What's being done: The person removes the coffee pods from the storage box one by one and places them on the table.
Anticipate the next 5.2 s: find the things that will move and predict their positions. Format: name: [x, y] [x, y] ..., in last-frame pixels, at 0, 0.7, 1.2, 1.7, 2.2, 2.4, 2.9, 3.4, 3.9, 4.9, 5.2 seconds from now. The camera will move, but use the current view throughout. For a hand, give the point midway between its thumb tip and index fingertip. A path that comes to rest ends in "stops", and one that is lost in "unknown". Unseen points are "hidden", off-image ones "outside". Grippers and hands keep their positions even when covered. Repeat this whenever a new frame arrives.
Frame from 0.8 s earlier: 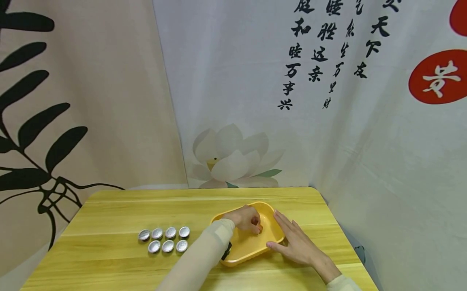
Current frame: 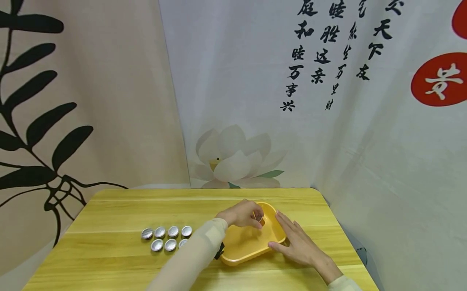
small silver coffee pod: [260, 221] [252, 217] [243, 216] [228, 217] [198, 218] [186, 220] [160, 224] [142, 234] [141, 240] [142, 246] [142, 246]
left hand: [257, 225] [252, 220] [243, 220] [229, 221] [200, 221] [189, 221] [163, 224] [146, 232] [143, 240] [143, 246] [143, 246]

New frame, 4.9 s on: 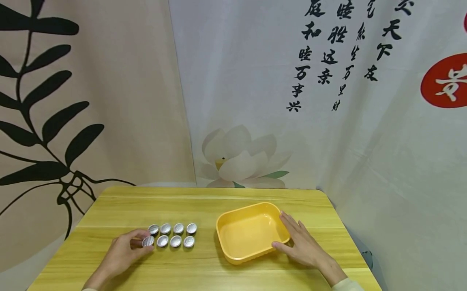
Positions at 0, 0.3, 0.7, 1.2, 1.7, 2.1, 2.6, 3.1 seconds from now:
left hand: [149, 242] [149, 242] [150, 242] [150, 242] [150, 242] [150, 242] [141, 236] [141, 234]

